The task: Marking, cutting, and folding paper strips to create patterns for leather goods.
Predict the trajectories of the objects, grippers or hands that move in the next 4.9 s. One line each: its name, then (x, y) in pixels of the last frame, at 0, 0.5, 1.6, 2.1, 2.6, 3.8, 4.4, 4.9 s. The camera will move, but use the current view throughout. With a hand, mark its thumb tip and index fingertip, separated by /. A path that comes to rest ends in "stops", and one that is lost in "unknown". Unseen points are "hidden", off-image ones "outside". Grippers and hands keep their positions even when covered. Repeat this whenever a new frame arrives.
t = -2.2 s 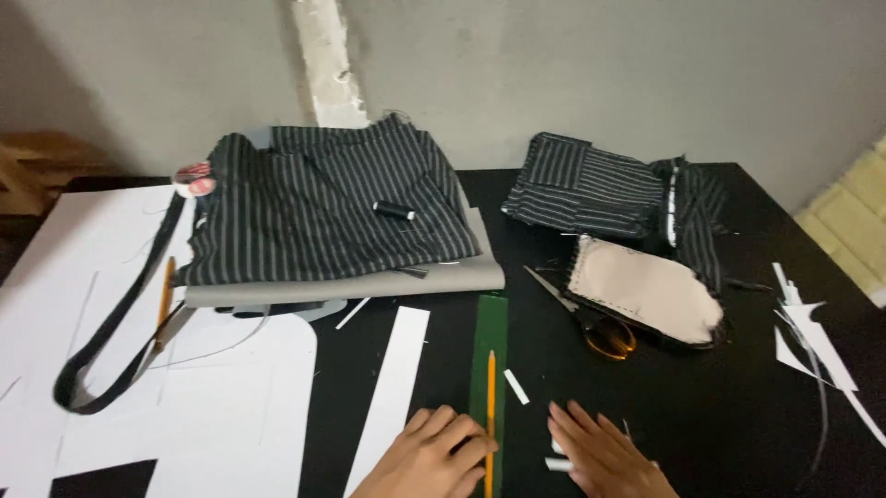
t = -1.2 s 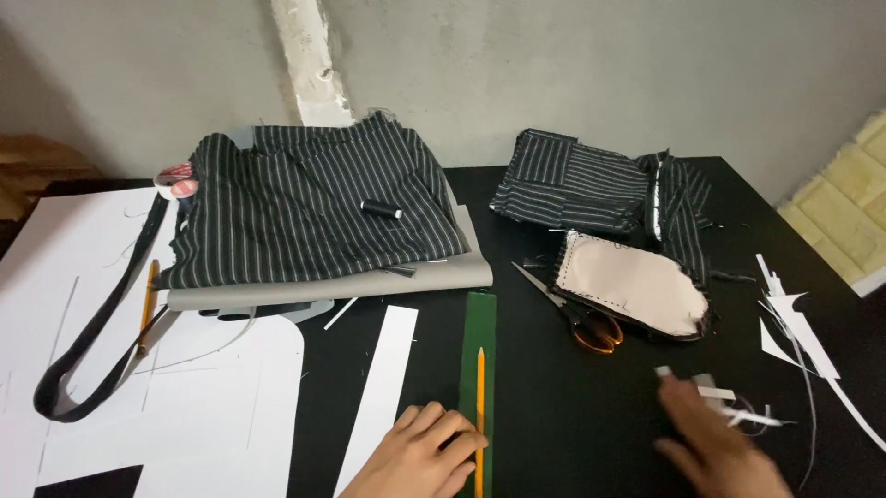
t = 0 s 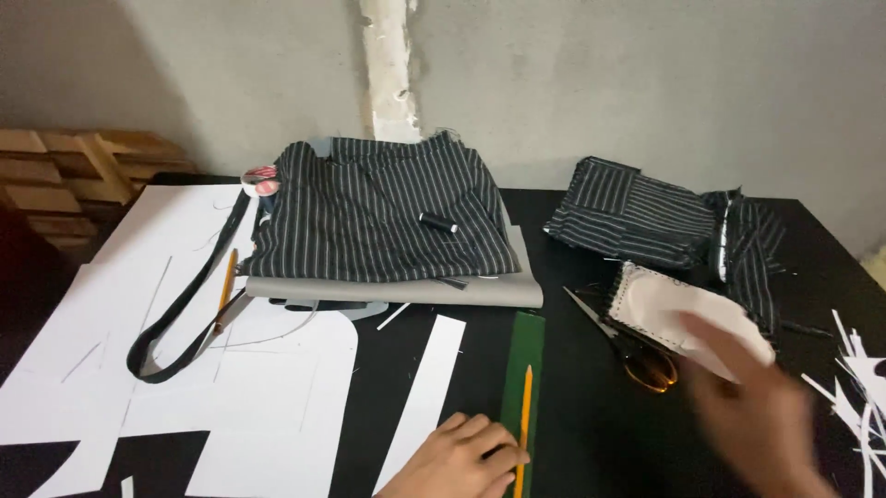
long white paper strip: (422, 405) (422, 405) (431, 427) (447, 412) (455, 401) (467, 391) stops
bunch of white paper offcuts: (851, 411) (851, 411) (851, 411) (851, 411) (851, 411) (851, 411) outside (880, 395)
thin white paper sliver: (393, 315) (393, 315) (394, 350) (799, 363) hidden hidden hidden hidden
left hand: (513, 471)/(525, 457) (517, 481)/(519, 437) (504, 474)/(513, 438) (506, 478)/(516, 439) (494, 472)/(507, 438) (492, 464)/(505, 437) (490, 467)/(505, 440) (489, 472)/(504, 442)
right hand: (690, 367)/(688, 320) (409, 366)/(406, 325) (430, 350)/(400, 347) (799, 373)/(789, 353) (862, 395)/(844, 411) outside (865, 370)/(825, 369) outside/(649, 480)

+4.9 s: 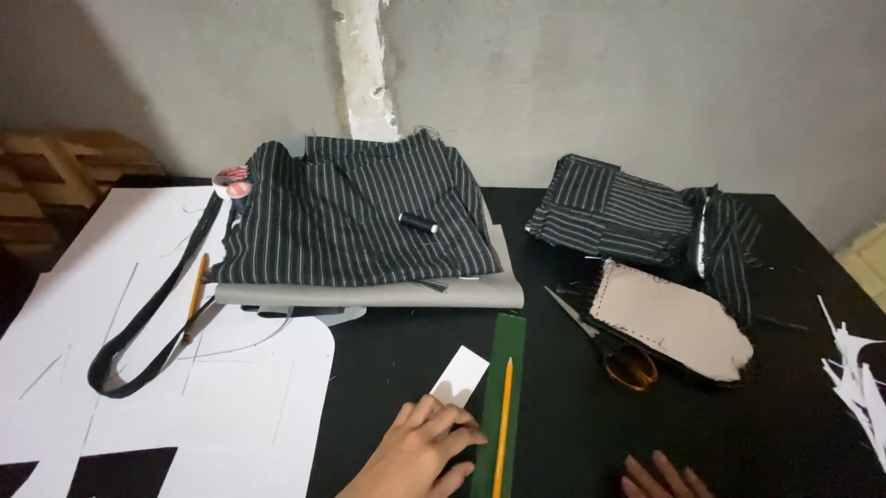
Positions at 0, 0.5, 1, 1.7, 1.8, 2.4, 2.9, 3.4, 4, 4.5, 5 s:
long white paper strip: (450, 387) (433, 419) (433, 432) (456, 437) (452, 437) (468, 366) (480, 346) (504, 357) (489, 357) (486, 353) (480, 356)
green ruler: (500, 408) (500, 408) (557, 410) (561, 414) (562, 415) (559, 377) stops
yellow pencil: (503, 426) (503, 426) (566, 411) (610, 381) (601, 365) (601, 365) (601, 365) (601, 365) (601, 365) (601, 365) hidden
left hand: (473, 466)/(488, 436) (450, 435)/(446, 392) (446, 461)/(420, 399) (465, 456)/(436, 374) (465, 454)/(440, 389) (477, 261)/(512, 300) (499, 285)/(512, 259) (510, 304)/(476, 267) (529, 311)/(463, 287) (513, 299)/(484, 252) (506, 288)/(449, 272)
right hand: outside/(632, 466) (564, 419)/(539, 398) (557, 487)/(542, 464) (568, 427)/(563, 397) (545, 414)/(541, 385) (553, 280)/(549, 261) (521, 273)/(529, 217) (523, 278)/(518, 253) (522, 293)/(515, 249) (522, 265)/(510, 239) (506, 277)/(496, 239)

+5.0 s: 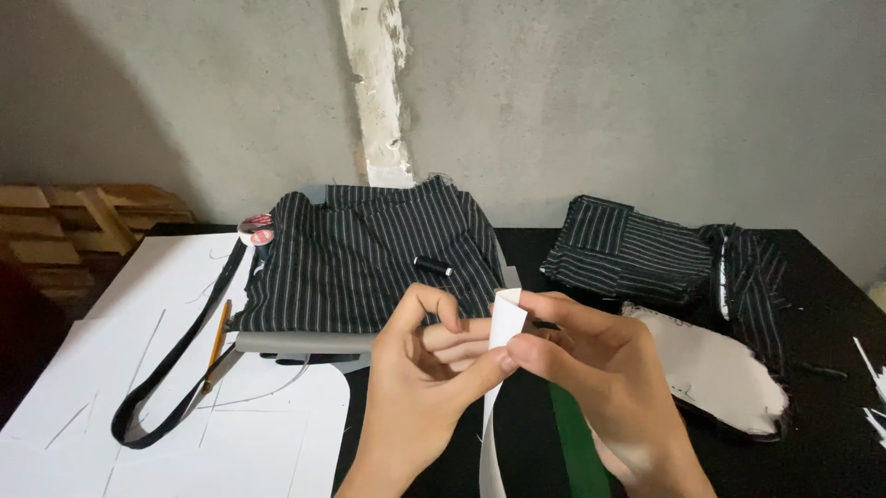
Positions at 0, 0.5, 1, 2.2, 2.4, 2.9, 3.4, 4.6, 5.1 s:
long white paper strip: (491, 422) (519, 430) (501, 424) (501, 416) (501, 418) (502, 423) (520, 436) (517, 432) (490, 433)
left hand: (515, 355)/(458, 338) (536, 381)/(528, 318) (533, 377)/(526, 329) (535, 378)/(527, 332) (535, 378)/(526, 330) (542, 382)/(533, 340) (552, 398)/(542, 354) (497, 347)/(493, 343) (513, 352)/(507, 338)
right hand: (516, 339)/(506, 298) (532, 339)/(522, 303) (525, 352)/(520, 310) (526, 339)/(527, 305) (526, 342)/(522, 301) (523, 343)/(526, 313) (539, 375)/(545, 347) (537, 386)/(519, 352) (498, 378)/(499, 371)

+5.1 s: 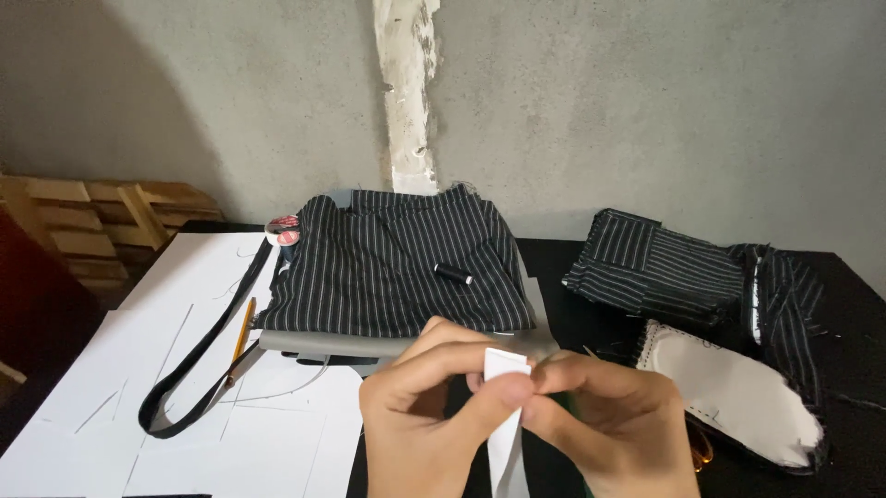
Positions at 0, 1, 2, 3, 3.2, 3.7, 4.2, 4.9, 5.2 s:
long white paper strip: (505, 457) (514, 461) (513, 464) (526, 459) (534, 461) (535, 452) (538, 446) (560, 432) (572, 425)
left hand: (532, 376)/(527, 361) (535, 383)/(532, 377) (536, 381)/(528, 379) (481, 337)/(486, 350) (486, 339)/(491, 355) (493, 351)/(499, 369) (491, 346)/(496, 364) (489, 330)/(514, 326) (514, 344)/(505, 337)
right hand: (515, 399)/(516, 392) (527, 405)/(522, 388) (525, 409)/(507, 386) (478, 399)/(469, 422) (481, 399)/(472, 412) (489, 392)/(483, 390) (494, 383)/(493, 385) (519, 372)/(504, 384) (532, 367)/(516, 376)

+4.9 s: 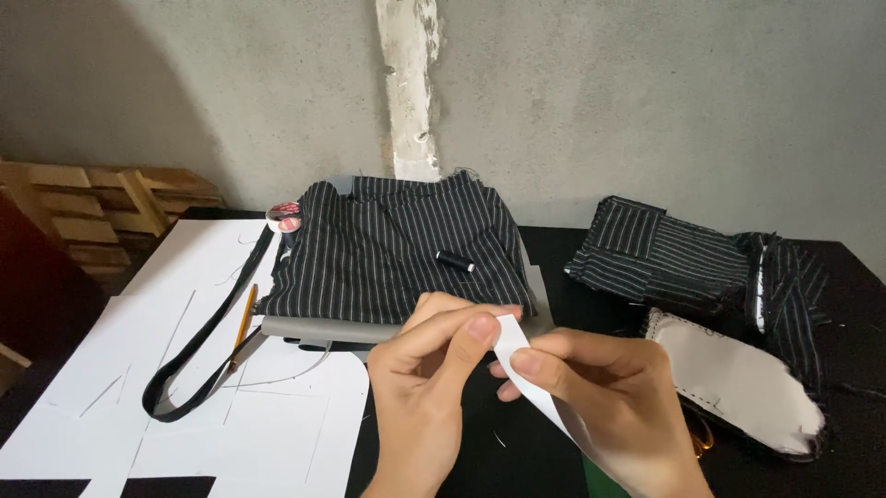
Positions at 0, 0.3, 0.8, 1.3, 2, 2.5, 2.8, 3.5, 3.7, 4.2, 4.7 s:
long white paper strip: (561, 419) (572, 412) (566, 407) (564, 382) (588, 362) (599, 375) (604, 379) (621, 385) (622, 386) (629, 403) (657, 400)
left hand: (489, 317)/(515, 313) (515, 331)/(506, 324) (498, 319)/(500, 327) (475, 316)/(471, 310) (467, 310)/(470, 307) (500, 331)/(496, 335) (503, 331)/(501, 336) (521, 354)/(520, 344) (527, 350)/(527, 355) (516, 373)/(516, 369) (510, 349)/(512, 358)
right hand: (520, 359)/(504, 372) (533, 355)/(517, 363) (523, 350)/(506, 360) (510, 385)/(515, 340) (530, 378)/(533, 329) (522, 371)/(507, 342) (531, 367)/(514, 359) (540, 373)/(540, 387) (536, 374)/(531, 376) (538, 413)/(539, 368) (542, 389)/(546, 384)

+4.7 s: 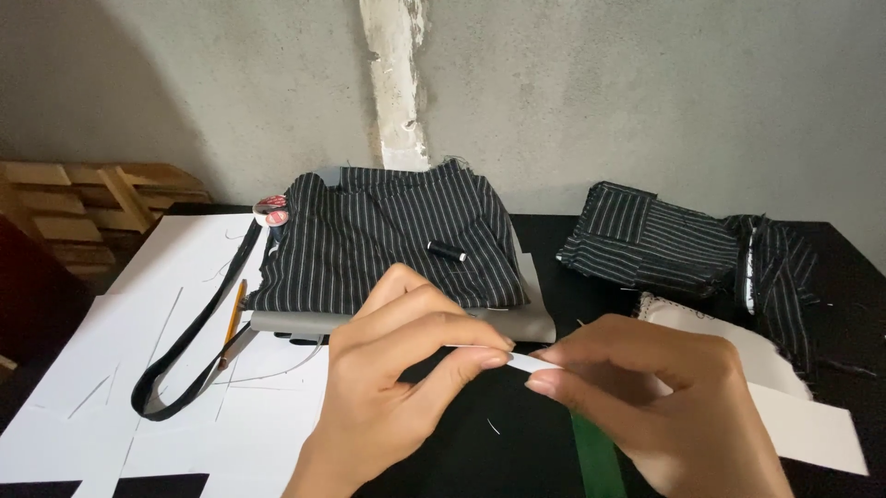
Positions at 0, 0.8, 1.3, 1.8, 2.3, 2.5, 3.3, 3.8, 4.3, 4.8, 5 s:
long white paper strip: (651, 387) (647, 379) (611, 376) (640, 378) (641, 378) (621, 381) (604, 384) (598, 384) (563, 384) (566, 387) (563, 397)
left hand: (500, 340)/(503, 349) (514, 350)/(510, 353) (509, 349)/(512, 355) (507, 347)/(510, 351) (509, 346)/(509, 355) (499, 365)/(500, 379) (495, 365)/(492, 375) (498, 370)/(496, 384) (509, 384)/(496, 386) (501, 390)/(493, 396) (503, 400)/(486, 402)
right hand: (535, 378)/(539, 374) (536, 376)/(534, 380) (535, 395)/(535, 348) (538, 375)/(533, 362) (540, 377)/(536, 369) (533, 381)/(528, 377) (526, 396)/(521, 367) (529, 388)/(522, 383) (530, 387)/(524, 395) (525, 420)/(523, 368) (526, 435)/(522, 385)

